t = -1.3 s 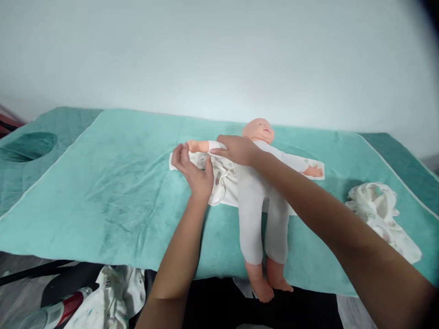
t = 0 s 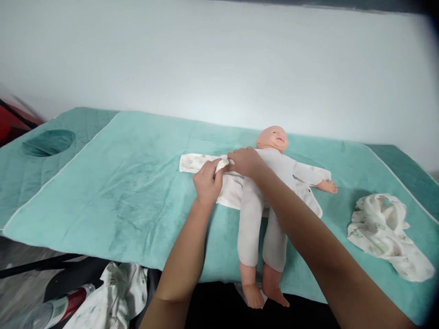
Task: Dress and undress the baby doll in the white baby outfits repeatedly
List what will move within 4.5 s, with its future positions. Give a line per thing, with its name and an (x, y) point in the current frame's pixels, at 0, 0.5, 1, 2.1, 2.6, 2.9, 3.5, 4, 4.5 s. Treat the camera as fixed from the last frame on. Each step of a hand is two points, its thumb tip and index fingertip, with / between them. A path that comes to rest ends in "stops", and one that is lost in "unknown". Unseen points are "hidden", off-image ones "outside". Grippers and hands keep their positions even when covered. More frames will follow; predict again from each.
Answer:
baby doll with white cloth body: (270, 186) (268, 189) (263, 180) (254, 183) (252, 181) stops
white printed baby shirt: (232, 186) (232, 183) (235, 185) (250, 175) (259, 180) (251, 188) (246, 187) (255, 188) (255, 178)
left hand: (220, 167)/(223, 161) (221, 163)/(225, 161) (217, 160)/(215, 172) (250, 196)/(241, 179) (266, 207)/(265, 199) (259, 162)/(255, 149) (239, 154)/(239, 154) (263, 155)/(257, 156) (259, 216)/(265, 211)
right hand: (225, 166)/(231, 163) (252, 154)/(250, 151) (287, 169)/(282, 180) (270, 178)/(266, 165) stops

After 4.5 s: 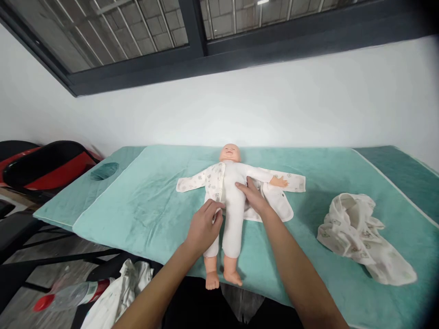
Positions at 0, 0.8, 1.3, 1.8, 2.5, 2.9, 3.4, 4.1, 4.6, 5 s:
baby doll with white cloth body: (228, 189) (220, 183) (216, 179) (223, 181) (222, 196) stops
white printed baby shirt: (216, 184) (252, 199) (255, 197) (253, 197) (226, 189) (221, 188) (218, 193) (230, 191) (231, 189) (227, 189)
left hand: (220, 212)/(226, 209) (253, 167)/(257, 163) (246, 170)/(250, 168) (262, 176)/(265, 169) (201, 196)/(203, 193) (196, 212)/(198, 212) (192, 209)/(192, 219) (199, 195)/(203, 194) (186, 184)/(185, 175) (179, 185)/(183, 176)
right hand: (236, 183)/(239, 176) (262, 179)/(263, 174) (282, 169)/(285, 176) (261, 177)/(259, 163) (244, 184)/(247, 198) (233, 207)/(241, 218) (237, 182)/(236, 180) (254, 176)/(255, 175) (274, 185)/(279, 177) (264, 191)/(265, 190)

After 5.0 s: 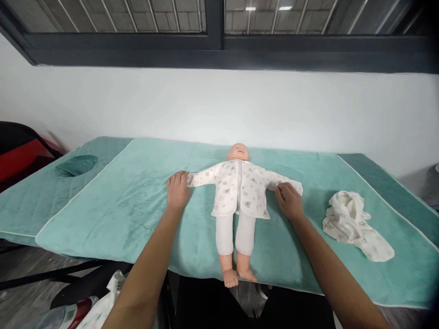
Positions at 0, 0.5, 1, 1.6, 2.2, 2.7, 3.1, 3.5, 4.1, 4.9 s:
baby doll with white cloth body: (237, 194) (239, 194) (244, 184) stops
white printed baby shirt: (240, 187) (240, 187) (243, 178) (244, 179) (243, 181) (241, 178) (246, 176) (246, 180) stops
left hand: (185, 183)/(189, 173) (221, 175)/(223, 172) (225, 170)/(226, 169) (234, 179)/(235, 175) (234, 176)/(236, 177) (230, 176)/(231, 178) (243, 201)/(243, 199) (224, 210)/(227, 204) (216, 203)/(217, 200) (212, 208)/(218, 208)
right hand: (278, 189)/(276, 188) (261, 183)/(259, 184) (261, 177)/(257, 169) (271, 178)/(270, 181) (237, 155)/(242, 157) (248, 171)/(249, 170) (253, 203)/(251, 205) (267, 206)/(263, 201) (276, 206)/(272, 204) (337, 225)/(341, 217)

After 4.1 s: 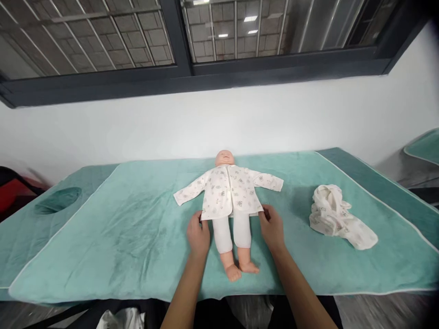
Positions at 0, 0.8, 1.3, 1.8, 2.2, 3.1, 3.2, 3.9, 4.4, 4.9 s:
white printed baby pants: (338, 217) (338, 217) (287, 199) (223, 192) (209, 217) (186, 251) (186, 249) (212, 245) (224, 246) (221, 255)
left hand: (203, 217)/(204, 213) (200, 223)/(205, 222) (205, 219)/(208, 217) (221, 204)/(217, 191) (174, 186)/(179, 181) (187, 199)/(193, 191) (177, 182)/(183, 183) (212, 220)/(220, 207) (216, 234)/(227, 201) (217, 215)/(224, 203)
right hand: (261, 210)/(258, 208) (319, 219)/(321, 211) (285, 188)/(285, 195) (231, 161)/(220, 161) (244, 195)/(246, 196) (190, 182)/(203, 182) (203, 231)/(202, 216) (220, 194)/(210, 190) (234, 195)/(222, 189) (231, 232)/(220, 227)

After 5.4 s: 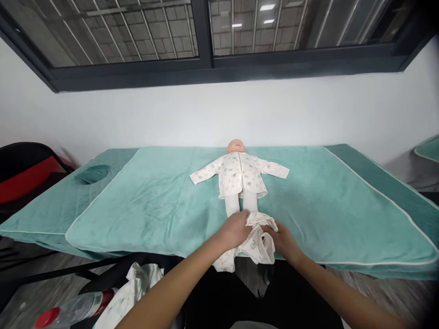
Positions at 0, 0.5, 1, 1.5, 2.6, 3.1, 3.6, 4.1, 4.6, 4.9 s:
white printed baby pants: (252, 240) (256, 241) (260, 252) (257, 241) (247, 203) (245, 205) (245, 204) (244, 206) (244, 211) (246, 202)
left hand: (253, 226)/(251, 223) (254, 223)/(253, 220) (265, 238)/(266, 222) (252, 218)/(254, 214) (238, 179)/(239, 180) (232, 182)/(234, 182) (235, 184)/(230, 184) (238, 195)/(237, 192) (233, 183)/(232, 185) (240, 190)/(236, 185)
right hand: (260, 224)/(258, 223) (265, 223)/(261, 221) (265, 229)/(260, 222) (266, 218)/(263, 217) (264, 185)/(264, 192) (239, 185)/(237, 186) (244, 180)/(238, 179) (242, 184)/(239, 182) (242, 199)/(235, 196) (243, 179)/(235, 183)

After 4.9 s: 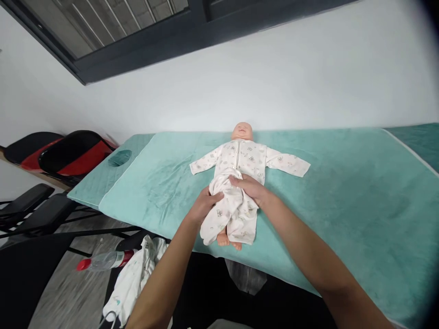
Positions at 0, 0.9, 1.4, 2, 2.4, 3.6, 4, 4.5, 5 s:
white printed baby shirt: (241, 158) (241, 158) (241, 158) (241, 158) (241, 158) (241, 158) (241, 158) (237, 161) (264, 170)
white printed baby pants: (230, 208) (234, 208) (228, 211) (230, 210) (233, 212) (228, 233) (222, 224) stops
left hand: (224, 193)/(227, 184) (223, 194)/(229, 188) (212, 184)/(223, 184) (222, 187)/(225, 183) (221, 192)/(223, 189) (210, 226)/(212, 219) (204, 180)/(205, 188) (213, 174)/(215, 173) (198, 185)/(195, 184)
right hand: (228, 180)/(223, 183) (234, 187)/(228, 182) (223, 208)/(214, 189) (225, 201)/(219, 191) (225, 200)/(219, 193) (218, 224)/(218, 213) (229, 205)/(224, 197) (237, 181)/(241, 184) (298, 173)/(299, 175)

